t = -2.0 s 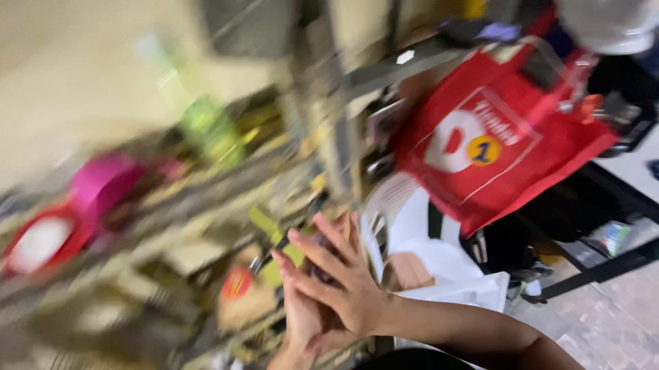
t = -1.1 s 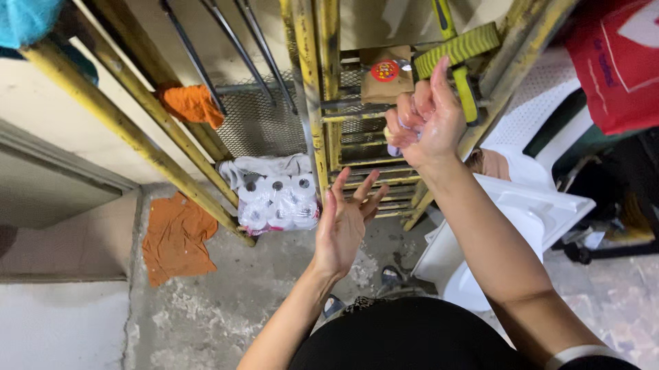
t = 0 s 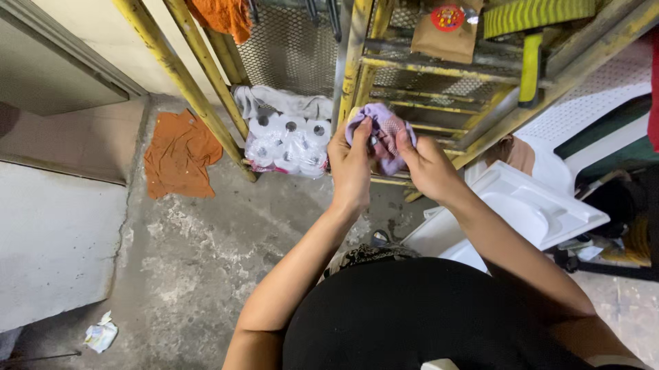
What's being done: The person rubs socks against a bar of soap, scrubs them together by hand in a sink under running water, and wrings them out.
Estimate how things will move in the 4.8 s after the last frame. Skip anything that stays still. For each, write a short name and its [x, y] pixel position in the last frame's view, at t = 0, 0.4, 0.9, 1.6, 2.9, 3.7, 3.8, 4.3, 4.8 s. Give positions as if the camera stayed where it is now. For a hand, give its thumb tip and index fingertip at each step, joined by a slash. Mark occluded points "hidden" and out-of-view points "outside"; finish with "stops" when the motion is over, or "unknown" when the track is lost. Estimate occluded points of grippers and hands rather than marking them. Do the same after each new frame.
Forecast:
pink and lilac bunny sock: [387, 136] [368, 161] [372, 200] [421, 289] [359, 311] [344, 295] [341, 292] [347, 284] [347, 286]
pink and lilac bunny sock: [371, 125] [358, 159] [348, 202] hidden hidden hidden hidden hidden hidden
left hand: [363, 120]/[371, 120] [351, 154]/[358, 141] [341, 187]/[351, 189] [414, 289]/[438, 297] [381, 304]/[383, 314] [342, 282]/[338, 277] [346, 298]/[343, 301] [355, 310]/[335, 315] [350, 308]/[337, 312]
right hand: [397, 130]/[379, 134] [364, 195]/[355, 166] [361, 231]/[369, 228] [409, 309]/[420, 314] [351, 292]/[358, 286] [358, 297]/[363, 292] [348, 287]/[355, 284] [335, 263]/[353, 269] [331, 262]/[345, 270]

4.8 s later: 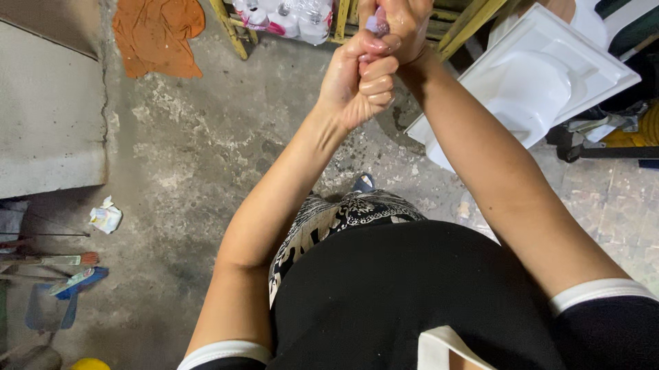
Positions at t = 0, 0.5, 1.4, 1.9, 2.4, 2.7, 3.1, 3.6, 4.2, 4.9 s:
pink and lilac bunny sock: [377, 25] [343, 61] [362, 98] [357, 74] [360, 60] [359, 62] [325, 58] [270, 29] outside outside
left hand: [380, 43]/[363, 56] [349, 85]/[339, 87] [377, 118]/[360, 123] [364, 89]/[354, 99] [363, 77]/[353, 87] [363, 75]/[349, 86] [328, 72]/[314, 55] [208, 15]/[230, 59] outside outside
right hand: outside/[372, 19] [352, 63]/[361, 74] [350, 77]/[372, 78] [346, 39]/[360, 64] [353, 17]/[365, 46] [349, 29]/[363, 51] [330, 84]/[333, 80] [265, 89]/[267, 83] [199, 30]/[201, 25] outside

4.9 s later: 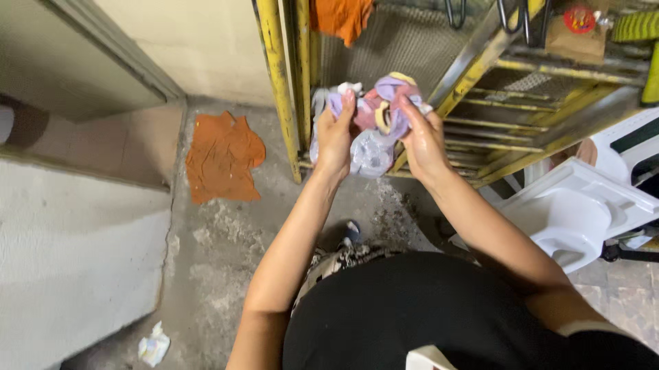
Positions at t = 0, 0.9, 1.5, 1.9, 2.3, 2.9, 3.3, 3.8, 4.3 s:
pink and lilac bunny sock: [393, 101] [331, 35] [363, 34] [362, 28] [375, 36] [384, 30] [391, 30] [401, 18] [387, 19]
pink and lilac bunny sock: [352, 105] [304, 14] [338, 14] outside [350, 12] [341, 17] [341, 17] [339, 21] [334, 11]
left hand: [347, 96]/[362, 99] [321, 18]/[321, 22] [351, 21]/[359, 21] outside/[353, 2] [367, 12]/[367, 21] [366, 30]/[361, 18] [364, 27]/[363, 16] [358, 19]/[362, 23] [357, 13]/[355, 4]
right hand: [407, 102]/[400, 96] [332, 50]/[347, 7] [383, 35]/[381, 24] [392, 33]/[389, 22] [402, 32]/[400, 25] [395, 24]/[411, 9] [408, 21]/[420, 5] [415, 13]/outside [395, 14]/outside

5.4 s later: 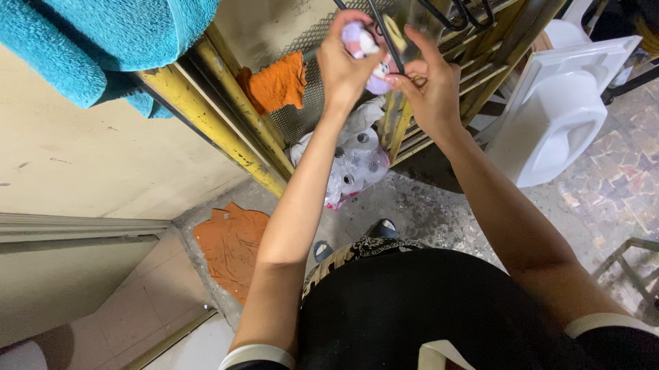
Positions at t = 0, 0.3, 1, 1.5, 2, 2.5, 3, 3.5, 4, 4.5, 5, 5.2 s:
pink and lilac bunny sock: [384, 60] [384, 73] [381, 69] [376, 73] [372, 76] [374, 74] [378, 67] stops
pink and lilac bunny sock: [357, 41] [358, 48] [323, 64] [342, 75] [339, 78] [339, 74] [332, 88] [349, 126] [361, 131] [367, 142] [368, 128] [367, 128]
left hand: [381, 40]/[363, 20] [380, 51]/[367, 32] [346, 46]/[335, 44] [365, 69]/[363, 50] [358, 68]/[359, 70] [358, 62]/[358, 69] [349, 80]/[347, 72] [333, 100]/[352, 101] [342, 113]/[354, 108] [353, 135]/[360, 136] [343, 124]/[348, 118] [345, 123]/[348, 117]
right hand: [390, 77]/[408, 30] [411, 58]/[400, 47] [402, 57]/[390, 67] [406, 53]/[395, 79] [382, 88]/[383, 83] [384, 90]/[391, 86] [403, 105]/[403, 101] [403, 140]/[404, 127] [374, 145]/[376, 138] [375, 136]/[370, 117] [388, 105]/[386, 103] [389, 93]/[385, 97]

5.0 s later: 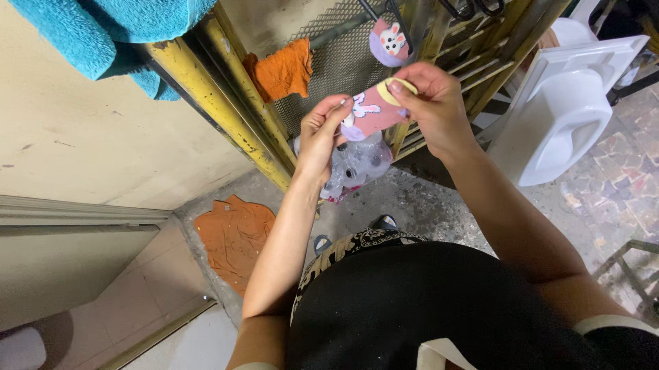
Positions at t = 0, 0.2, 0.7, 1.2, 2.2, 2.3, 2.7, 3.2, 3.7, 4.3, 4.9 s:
pink and lilac bunny sock: [374, 110] [373, 109] [363, 115] [361, 108] [381, 89] [383, 87] [378, 92] [395, 78] [393, 81] [411, 81] [393, 109]
left hand: [348, 105]/[353, 100] [351, 104]/[354, 99] [343, 106]/[354, 101] [333, 112]/[334, 99] [339, 114]/[351, 105] [345, 116]/[355, 110] [352, 116]/[353, 113] [347, 116]/[355, 110] [360, 112]/[366, 113] [328, 125]/[336, 128] [363, 119]/[362, 107]
right hand: [395, 85]/[392, 84] [396, 73]/[392, 78] [373, 98]/[378, 91] [387, 97]/[395, 91] [413, 74]/[413, 78] [416, 71]/[416, 75] [407, 80]/[412, 82] [428, 64]/[428, 66] [425, 64]/[427, 67] [431, 66]/[434, 65] [418, 85]/[420, 88]

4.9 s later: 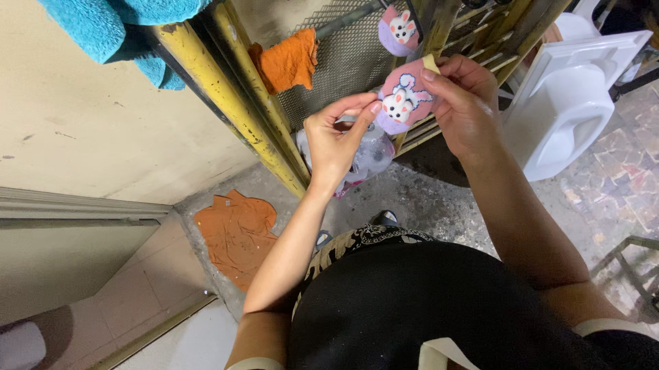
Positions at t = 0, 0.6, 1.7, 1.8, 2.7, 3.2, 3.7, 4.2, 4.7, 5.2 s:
pink and lilac bunny sock: [405, 98] [404, 100] [415, 87] [413, 85] [446, 67] [418, 88] [410, 96] [384, 124] [354, 95] outside
left hand: [374, 108]/[373, 95] [364, 113]/[365, 110] [391, 119]/[400, 120] [381, 118]/[392, 122] [365, 145]/[369, 136] [386, 117]/[401, 118] [372, 127]/[375, 138] [355, 126]/[357, 96] [353, 105]/[353, 88] outside
right hand: [431, 73]/[432, 76] [439, 73]/[442, 74] [446, 65]/[450, 66] [450, 64]/[454, 63] [480, 47]/[480, 48] [451, 65]/[436, 58] [452, 65]/[445, 56] [394, 104]/[395, 105] [386, 82]/[391, 79] outside

